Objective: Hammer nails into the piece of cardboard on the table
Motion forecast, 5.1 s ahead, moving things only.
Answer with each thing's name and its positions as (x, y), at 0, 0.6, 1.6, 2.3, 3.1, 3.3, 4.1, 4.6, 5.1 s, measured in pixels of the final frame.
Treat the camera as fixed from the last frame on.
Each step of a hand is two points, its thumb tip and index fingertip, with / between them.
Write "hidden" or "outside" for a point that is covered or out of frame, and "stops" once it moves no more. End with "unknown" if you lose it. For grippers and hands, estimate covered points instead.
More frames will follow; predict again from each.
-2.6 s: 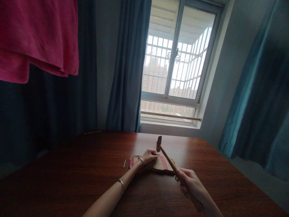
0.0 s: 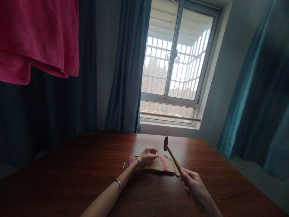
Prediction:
hammer with wooden handle: (179, 168) (191, 174) (192, 180) stops
small steel nail: (124, 164) (124, 164) (122, 163) (144, 155) (152, 146) (152, 144) (157, 151) (160, 156) (160, 157)
left hand: (157, 156)/(158, 153) (134, 153)/(134, 154) (122, 164)/(122, 163) (145, 155)/(144, 156) (153, 146)/(154, 147) (152, 143)/(154, 145) (157, 148)/(158, 150) (161, 155)/(160, 154) (161, 156)/(160, 155)
right hand: (181, 171)/(180, 178) (193, 180)/(190, 181) (193, 182)/(193, 178) (176, 171)/(174, 168) (162, 154)/(161, 153) (162, 154)/(161, 154) (161, 156)/(159, 156) stops

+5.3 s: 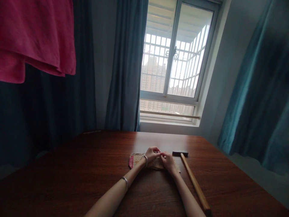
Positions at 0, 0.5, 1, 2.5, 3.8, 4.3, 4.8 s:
hammer with wooden handle: (191, 176) (191, 176) (191, 175) (177, 165) (176, 167) (177, 165) (175, 167)
right hand: (162, 155)/(159, 155) (161, 155)/(158, 155) (191, 175)/(192, 174) (180, 168)/(181, 177) (180, 168)/(181, 179) stops

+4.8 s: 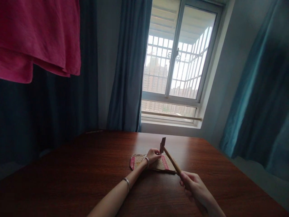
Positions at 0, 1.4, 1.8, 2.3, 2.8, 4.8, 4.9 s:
hammer with wooden handle: (177, 169) (181, 168) (182, 169) (185, 166) (185, 168) stops
left hand: (162, 155)/(161, 155) (162, 155)/(162, 155) (159, 147)/(161, 150) (151, 142)/(153, 145) (150, 155)/(151, 152) (152, 167)/(154, 155) (152, 168)/(154, 155)
right hand: (181, 171)/(182, 182) (185, 172)/(185, 182) (185, 172)/(186, 183) (186, 172)/(184, 169) (188, 171)/(188, 169) (164, 161)/(164, 155) (164, 162)/(164, 154)

